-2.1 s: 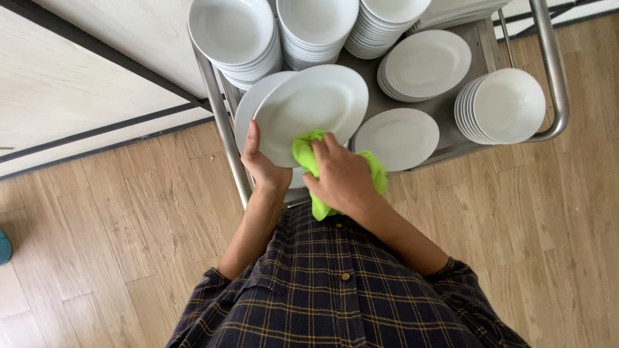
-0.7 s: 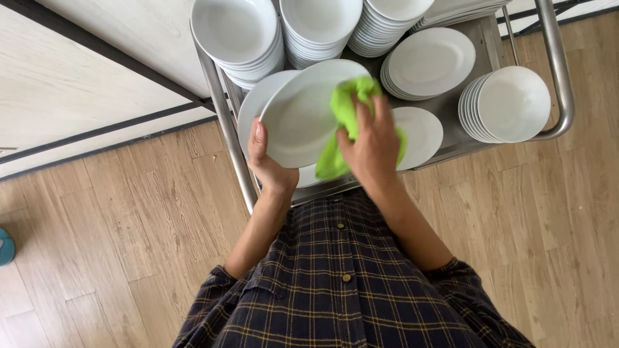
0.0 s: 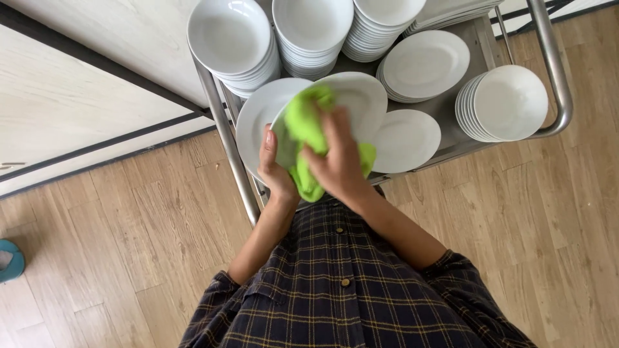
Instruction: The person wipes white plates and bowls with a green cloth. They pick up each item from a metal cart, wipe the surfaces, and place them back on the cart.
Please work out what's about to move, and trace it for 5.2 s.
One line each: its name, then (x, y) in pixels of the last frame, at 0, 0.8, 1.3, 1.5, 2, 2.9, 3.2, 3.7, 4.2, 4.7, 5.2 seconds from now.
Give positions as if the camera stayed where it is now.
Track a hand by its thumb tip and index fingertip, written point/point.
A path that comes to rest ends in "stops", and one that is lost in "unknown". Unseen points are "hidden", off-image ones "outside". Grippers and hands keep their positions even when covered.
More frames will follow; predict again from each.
green cloth: (314, 135) (304, 144) (345, 106) (347, 117) (357, 123) (354, 106) (326, 153) (350, 100) (355, 143) (350, 156) (363, 146)
white oval plate: (329, 121) (322, 118) (319, 119) (313, 116) (316, 120) (318, 123) (317, 116) (323, 130) (301, 122) (314, 121) (318, 128)
left hand: (273, 131)/(281, 117) (250, 130)/(273, 122) (252, 118)/(269, 106) (253, 119)/(263, 105) (256, 121)/(269, 110) (257, 124)/(273, 112) (259, 120)/(275, 122) (266, 130)/(282, 127) (234, 121)/(257, 109) (240, 115)/(264, 104) (259, 117)/(298, 105)
right hand: (307, 143)/(314, 104) (289, 166)/(275, 132) (338, 134)/(327, 100) (347, 136)/(348, 97) (356, 128)/(375, 87) (339, 124)/(358, 70) (300, 175)/(286, 155) (340, 119)/(339, 77) (350, 120)/(351, 110) (352, 120)/(357, 113) (358, 155)/(379, 145)

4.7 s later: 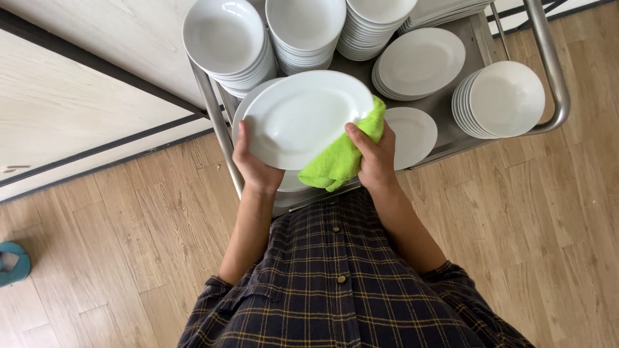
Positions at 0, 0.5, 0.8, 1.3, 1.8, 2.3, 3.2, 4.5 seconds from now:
green cloth: (343, 155) (358, 145) (356, 148) (330, 153) (318, 149) (326, 155) (324, 157) (319, 157)
white oval plate: (308, 120) (313, 127) (298, 145) (292, 138) (301, 137) (303, 148) (298, 141) (300, 141)
left hand: (235, 115)/(260, 104) (253, 117)/(293, 105) (258, 114)/(297, 103) (250, 138)/(281, 109) (266, 144)/(298, 112) (269, 164)/(296, 131) (257, 156)/(291, 118) (262, 155)/(292, 122)
right hand: (344, 119)/(351, 111) (353, 154)/(373, 143) (318, 188)/(320, 174) (321, 199)/(302, 173) (297, 166)/(298, 129) (323, 128)/(324, 101) (317, 141)/(316, 114) (305, 138)/(311, 108)

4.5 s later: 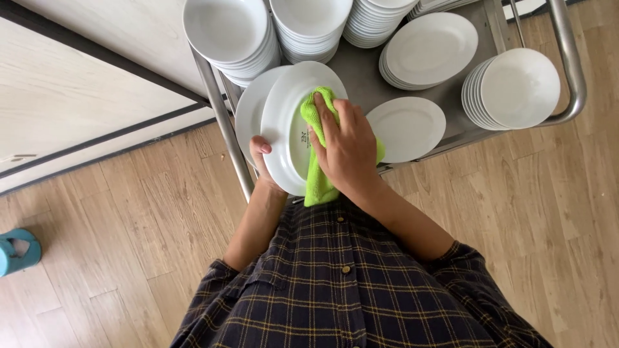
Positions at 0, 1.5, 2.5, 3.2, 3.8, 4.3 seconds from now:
green cloth: (324, 145) (324, 154) (311, 144) (302, 147) (293, 128) (329, 165)
white oval plate: (305, 129) (295, 113) (290, 113) (298, 104) (293, 107) (319, 98)
left hand: (266, 143)/(296, 109) (252, 116)/(289, 89) (247, 119)/(291, 93) (250, 108)/(299, 95) (250, 105)/(292, 85) (280, 113)/(299, 97)
right hand: (310, 126)/(316, 95) (317, 151)/(323, 106) (321, 88)/(318, 56) (260, 154)/(245, 133) (317, 60)/(317, 46) (349, 133)/(355, 110)

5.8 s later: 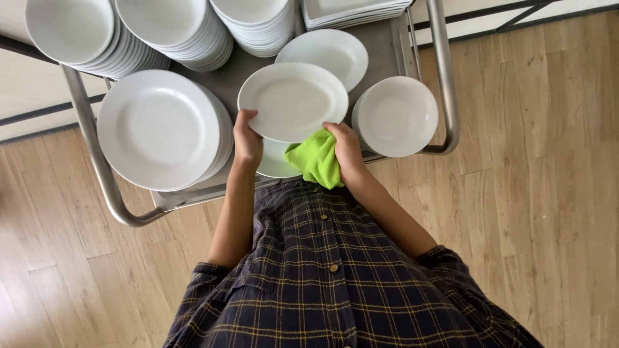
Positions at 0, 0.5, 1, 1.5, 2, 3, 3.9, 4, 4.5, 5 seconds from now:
green cloth: (316, 158) (316, 144) (314, 140) (314, 138) (320, 151) (336, 167) (324, 169) (309, 165) (179, 83) (160, 102)
white oval plate: (292, 102) (308, 87) (310, 81) (322, 63) stops
white oval plate: (280, 155) (280, 155) (280, 155) (280, 155) (280, 155) (285, 146) (261, 151) (247, 146) (169, 120) (143, 92)
left hand: (258, 106)/(267, 100) (270, 88)/(270, 89) (273, 88)/(269, 85) (283, 83)/(271, 79) (269, 137)/(255, 121) (262, 161)/(249, 148) (180, 158)/(229, 133) (176, 146)/(206, 132) (106, 122)/(140, 106) (81, 97)/(124, 82)
right hand: (320, 117)/(325, 128) (333, 103)/(331, 113) (333, 100)/(338, 107) (326, 104)/(330, 100) (304, 151)/(314, 120) (321, 156)/(331, 140) (316, 140)/(325, 121) (299, 139)/(308, 117) (162, 114)/(164, 71) (148, 163)/(106, 124)

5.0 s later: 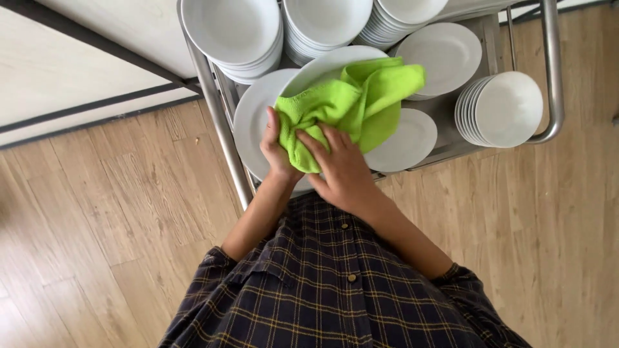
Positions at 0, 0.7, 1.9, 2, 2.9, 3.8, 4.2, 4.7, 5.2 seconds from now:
green cloth: (343, 108) (308, 125) (298, 124) (286, 141) (294, 137) (300, 151) (306, 116) (322, 129) (301, 143)
white oval plate: (334, 99) (311, 99) (290, 118) (290, 117) (294, 120) (293, 121) (293, 124) (292, 122) (297, 114)
left hand: (265, 105)/(299, 88) (243, 107)/(276, 96) (222, 117)/(253, 108) (226, 121)/(249, 110) (229, 118)/(252, 110) (225, 123)/(252, 115) (225, 123)/(257, 103) (224, 119)/(250, 107) (230, 117)/(264, 113)
right hand: (311, 168)/(296, 132) (272, 161)/(281, 129) (271, 151)/(274, 102) (260, 176)/(251, 130) (257, 179)/(248, 134) (269, 192)/(254, 151) (264, 140)/(260, 92) (309, 169)/(309, 128) (282, 166)/(253, 148)

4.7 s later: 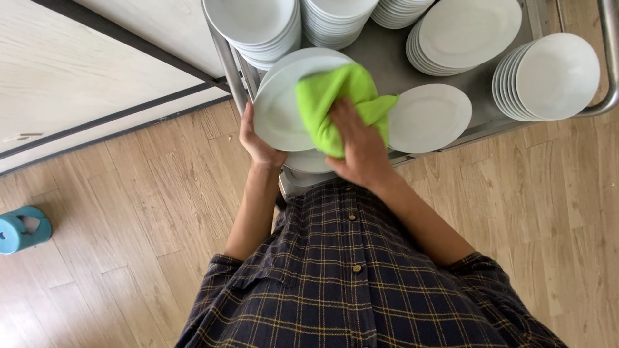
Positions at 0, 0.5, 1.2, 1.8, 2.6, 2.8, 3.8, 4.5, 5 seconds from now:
green cloth: (340, 106) (320, 123) (378, 113) (420, 86) (330, 69) (336, 86) (313, 120) (322, 127) (310, 120)
white oval plate: (311, 102) (316, 94) (325, 112) (315, 102) (316, 106) (310, 105) (290, 87) (293, 90) (310, 105)
left hand: (244, 101)/(270, 90) (250, 100)/(284, 95) (262, 112)/(304, 94) (273, 111)/(294, 95) (279, 112)/(298, 100) (272, 110)/(293, 96) (254, 98)/(284, 92) (255, 97)/(284, 91) (260, 100)/(291, 90)
right hand: (330, 150)/(328, 105) (303, 148)/(273, 129) (356, 95)/(377, 70) (429, 68)/(447, 49) (313, 86)/(328, 45) (328, 109)/(344, 63) (290, 171)/(284, 131) (299, 184)/(293, 150) (273, 163)/(270, 110)

